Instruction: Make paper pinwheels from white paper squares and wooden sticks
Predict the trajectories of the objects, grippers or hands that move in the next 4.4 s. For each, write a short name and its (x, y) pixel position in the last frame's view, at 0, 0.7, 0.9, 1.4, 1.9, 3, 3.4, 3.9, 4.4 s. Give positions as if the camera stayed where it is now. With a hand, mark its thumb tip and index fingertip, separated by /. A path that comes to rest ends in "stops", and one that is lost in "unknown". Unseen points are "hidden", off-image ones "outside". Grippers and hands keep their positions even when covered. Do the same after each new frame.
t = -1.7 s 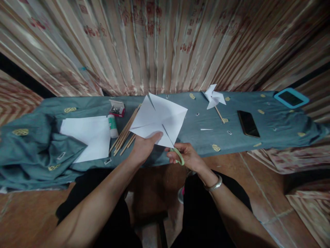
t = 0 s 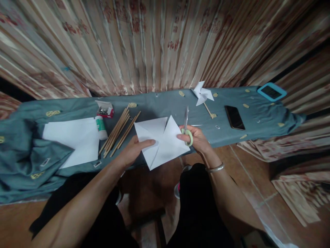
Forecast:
white paper square with diagonal cuts: (161, 141) (149, 120) (139, 114) (134, 113) (136, 113) (134, 113) (138, 115) (138, 115) (142, 116)
green-handled scissors: (186, 129) (175, 125) (171, 133) (159, 150) (159, 149) (158, 147) stops
left hand: (155, 141)/(155, 137) (145, 123)/(144, 115) (132, 118)/(132, 111) (127, 116)/(130, 112) (130, 117)/(129, 111) (126, 119)/(127, 111) (131, 121)/(132, 113) (130, 120)/(132, 113) (134, 122)/(135, 114)
right hand: (176, 136)/(178, 131) (165, 128)/(168, 126) (165, 133)/(162, 135) (153, 156)/(151, 157) (153, 155)/(151, 157) (151, 157)/(152, 156) (151, 158)/(151, 154) stops

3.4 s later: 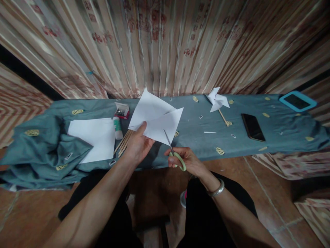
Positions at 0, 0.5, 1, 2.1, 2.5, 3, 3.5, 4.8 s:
white paper square with diagonal cuts: (155, 118) (155, 118) (158, 119) (161, 122) (162, 122) (161, 121) (161, 122) (171, 132)
green-handled scissors: (172, 150) (172, 149) (173, 149) (174, 149) (174, 148) (174, 148) (174, 149) (203, 131)
left hand: (147, 123)/(148, 115) (147, 122)/(149, 115) (150, 124)/(152, 116) (153, 126)/(156, 119) (154, 127)/(156, 119) (154, 127)/(156, 119) (154, 127)/(156, 118) (162, 132)/(169, 130)
right hand: (166, 162)/(165, 158) (165, 162)/(165, 158) (166, 161)/(166, 157) (167, 158)/(166, 155) (167, 158)/(168, 156) (165, 157)/(167, 157) (166, 156)/(167, 157) (203, 135)/(205, 130)

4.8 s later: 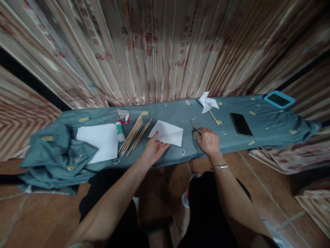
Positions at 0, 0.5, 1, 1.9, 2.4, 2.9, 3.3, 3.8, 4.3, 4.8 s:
green and white glue stick: (120, 129) (120, 129) (118, 128) (160, 141) (171, 141) (181, 133) (177, 132) (174, 130) (179, 129) (175, 128)
white glue stick cap: (121, 137) (121, 137) (129, 141) (150, 152) (161, 147) (145, 141) (125, 132) (128, 131) stops
left hand: (159, 132)/(165, 131) (162, 155)/(164, 153) (125, 133)/(113, 120) (155, 145)/(157, 139) (164, 150)/(163, 145) (149, 143)/(148, 139) (127, 134)/(129, 128) (126, 135)/(129, 125) (162, 148)/(165, 139) (170, 155)/(170, 143)
right hand: (196, 133)/(198, 130) (177, 136)/(176, 131) (183, 133)/(183, 127) (173, 141)/(170, 136) (176, 139)/(175, 139) (184, 127)/(184, 132) (180, 127)/(180, 131) (176, 126)/(175, 129) (179, 125)/(179, 128) (172, 126)/(174, 129)

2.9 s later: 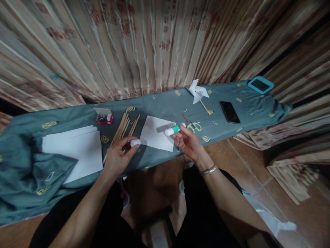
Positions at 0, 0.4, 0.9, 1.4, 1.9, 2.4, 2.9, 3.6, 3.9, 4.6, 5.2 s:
green and white glue stick: (175, 130) (170, 129) (166, 127) (171, 125) (166, 125) (165, 125) (163, 125) (164, 126) (165, 126) (164, 125) (161, 126)
white glue stick cap: (135, 143) (108, 135) (112, 134) stops
left hand: (140, 146)/(137, 140) (111, 137)/(113, 130) (111, 139)/(112, 127) (155, 149)/(157, 139) (164, 154)/(163, 141) stops
right hand: (177, 123)/(177, 129) (172, 123)/(173, 128) (168, 123)/(168, 126) (172, 121)/(171, 124) (164, 123)/(166, 126) (161, 125)/(164, 126) (158, 127)/(162, 127) (159, 129)/(163, 129) (161, 128)/(164, 129) (159, 127)/(162, 126) (156, 130)/(159, 129)

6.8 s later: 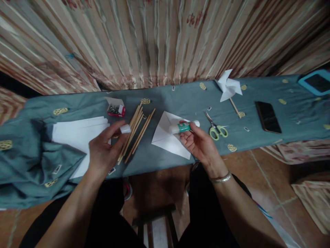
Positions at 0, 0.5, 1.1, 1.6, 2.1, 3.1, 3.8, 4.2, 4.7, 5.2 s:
green and white glue stick: (185, 127) (170, 133) (167, 136) (151, 139) (118, 132) stops
white glue stick cap: (125, 129) (150, 140) (152, 142) (136, 145) (107, 141) stops
left hand: (129, 135)/(125, 123) (153, 146)/(149, 135) (156, 148)/(152, 137) (144, 146)/(141, 138) (119, 141)/(110, 130) (178, 157)/(179, 149) (175, 154)/(178, 151) (174, 153)/(180, 146) (174, 151)/(179, 147) (174, 148)/(177, 146)
right hand: (190, 122)/(182, 123) (176, 130)/(171, 130) (172, 133)/(168, 133) (164, 141)/(161, 134) (192, 133)/(187, 130) (195, 151)/(186, 142) (184, 147)/(183, 147) (182, 145)/(181, 146) (183, 143)/(181, 144) (186, 146)/(177, 140)

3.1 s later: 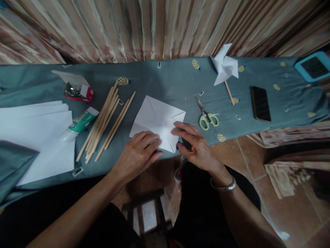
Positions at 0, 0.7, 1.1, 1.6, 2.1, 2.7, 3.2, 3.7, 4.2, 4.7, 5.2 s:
left hand: (161, 152)/(162, 143) (158, 149)/(161, 145) (157, 148)/(163, 140) (156, 146)/(162, 141) (156, 142)/(161, 140) (155, 142)/(160, 139) (155, 142)/(160, 139) (155, 144)/(160, 139) (153, 143)/(156, 140) (147, 139)/(153, 131) (157, 147)/(159, 147)
right hand: (181, 144)/(171, 134) (168, 141)/(167, 141) (167, 138)/(166, 138) (167, 135)/(166, 136) (171, 139)/(161, 132) (169, 139)/(156, 126) (165, 137)/(157, 127) (161, 139)/(150, 127) (182, 125)/(178, 110) (181, 137)/(176, 123) (187, 140)/(172, 129)

